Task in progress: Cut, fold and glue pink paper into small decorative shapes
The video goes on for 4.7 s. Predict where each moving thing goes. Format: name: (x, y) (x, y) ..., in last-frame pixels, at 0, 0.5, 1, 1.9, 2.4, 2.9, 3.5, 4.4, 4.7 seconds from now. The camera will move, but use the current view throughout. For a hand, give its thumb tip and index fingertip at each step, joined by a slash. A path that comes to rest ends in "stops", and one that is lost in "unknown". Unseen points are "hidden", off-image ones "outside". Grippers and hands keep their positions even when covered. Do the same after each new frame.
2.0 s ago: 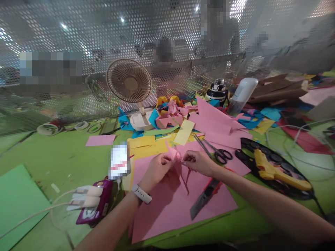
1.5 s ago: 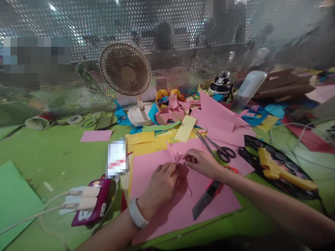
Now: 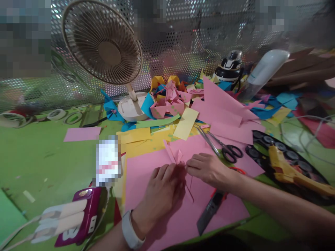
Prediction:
left hand: (180, 184)/(185, 172) (183, 184)/(185, 171) (182, 183)/(185, 170) (184, 184)/(185, 170) (183, 185)/(184, 172) (184, 185)/(186, 173) (183, 186)/(186, 173) (189, 163)/(174, 176) (187, 166)/(172, 175)
right hand: (189, 173)/(188, 173) (189, 167)/(187, 167) (190, 172)/(191, 175) (193, 162)/(195, 168) (187, 168)/(193, 178) (187, 165)/(195, 176) (190, 167)/(195, 175) (187, 168)/(194, 175) (186, 168)/(194, 175)

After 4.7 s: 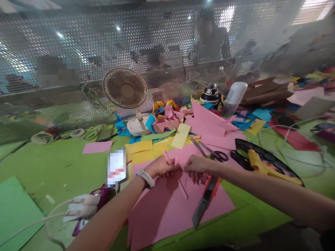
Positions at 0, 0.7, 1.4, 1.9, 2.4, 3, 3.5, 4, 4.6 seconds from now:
small folded pink paper shape: (177, 167) (177, 167) (178, 168) (178, 168) (178, 168) (173, 162) (176, 157) (175, 162) (176, 163)
left hand: (181, 167)/(170, 175) (177, 165)/(171, 174) (177, 166)/(172, 172) (178, 168)/(172, 171) (178, 169)/(172, 172) (164, 154)/(162, 165) (173, 161)/(170, 163) (169, 156)/(171, 157) (179, 165)/(177, 173)
right hand: (182, 171)/(189, 176) (183, 172)/(188, 176) (183, 171)/(189, 176) (184, 171)/(189, 177) (182, 171)/(189, 176) (184, 167)/(184, 167) (184, 166)/(183, 162) (184, 164)/(183, 167) (180, 159)/(187, 166)

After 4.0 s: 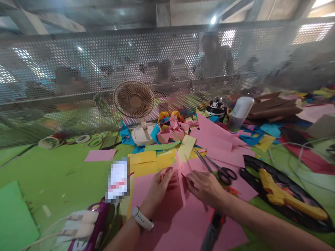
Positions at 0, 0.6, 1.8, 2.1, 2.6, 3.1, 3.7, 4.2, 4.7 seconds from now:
small folded pink paper shape: (180, 177) (182, 180) (179, 180) (179, 179) (177, 174) (178, 174) (177, 174) (177, 171) (174, 173)
left hand: (174, 170)/(176, 171) (185, 183)/(183, 190) (176, 174)/(176, 185) (176, 175)/(175, 185) (175, 175)/(179, 180) (179, 179)/(181, 183) (183, 180)/(184, 182) (182, 178)/(179, 180) (177, 176)/(176, 172)
right hand: (190, 180)/(189, 183) (187, 175)/(194, 183) (187, 201)/(182, 199) (183, 193)/(184, 197) (184, 186)/(186, 191) (185, 184)/(189, 193) (186, 185)/(189, 194) (184, 183)/(187, 191) (182, 185)/(183, 190)

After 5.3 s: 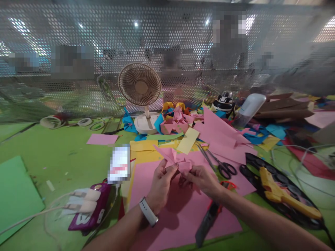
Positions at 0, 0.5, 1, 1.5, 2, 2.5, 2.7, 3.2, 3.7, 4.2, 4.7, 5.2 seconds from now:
small folded pink paper shape: (178, 162) (180, 162) (181, 162) (188, 179) (180, 201) (181, 167) (180, 168) (179, 171) (180, 172) (177, 167) stops
left hand: (179, 165)/(177, 164) (178, 166)/(177, 163) (181, 166)/(178, 167) (189, 186)/(180, 186) (183, 206)/(192, 204) (176, 160)/(180, 168) (180, 166)/(176, 177) (179, 166)/(175, 178) (181, 167)/(182, 175) (179, 165)/(181, 176) (183, 168)/(185, 176) (184, 169)/(186, 171)
right hand: (183, 173)/(179, 182) (191, 166)/(182, 184) (184, 176)/(181, 185) (201, 158)/(193, 166) (194, 188)/(199, 197) (186, 176)/(192, 182) (184, 178)/(189, 185) (188, 186)/(179, 182) (188, 184)/(182, 181) (187, 175)/(186, 181) (188, 169)/(190, 177) (187, 171)/(189, 179)

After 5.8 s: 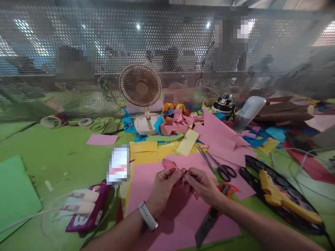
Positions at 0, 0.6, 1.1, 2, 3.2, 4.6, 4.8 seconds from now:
small folded pink paper shape: (177, 169) (177, 168) (176, 168) (175, 167) (176, 167) (183, 161) (181, 163)
left hand: (184, 172)/(184, 176) (183, 171)/(183, 175) (182, 170)/(182, 174) (181, 171)/(183, 169) (181, 171)/(181, 173) (172, 163)/(171, 174) (174, 168)/(169, 153)
right hand: (185, 175)/(187, 184) (184, 175)/(186, 183) (183, 176)/(185, 184) (183, 178)/(183, 185) (185, 176)/(190, 183) (199, 164)/(197, 168) (198, 169)/(192, 167)

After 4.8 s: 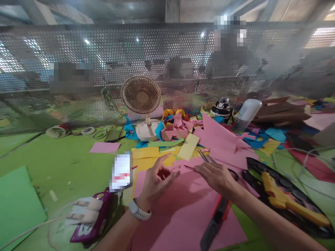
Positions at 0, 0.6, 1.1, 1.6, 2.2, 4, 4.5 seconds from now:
small folded pink paper shape: (183, 168) (186, 166) (183, 170) (183, 178) (174, 173) (160, 177) (164, 175)
yellow hot glue gun: (284, 200) (284, 200) (284, 200) (284, 200) (284, 200) (277, 195) (275, 193)
left hand: (176, 173)/(171, 158) (175, 177)/(178, 166) (169, 169)/(173, 162) (174, 170)/(177, 160) (164, 175)/(162, 179) (146, 185)/(148, 181) (156, 180)/(156, 184)
right hand: (199, 173)/(194, 171) (201, 168)/(195, 162) (203, 167)/(198, 165) (192, 177)/(196, 183) (201, 167)/(197, 169) (285, 203)/(277, 190) (286, 204)/(280, 191)

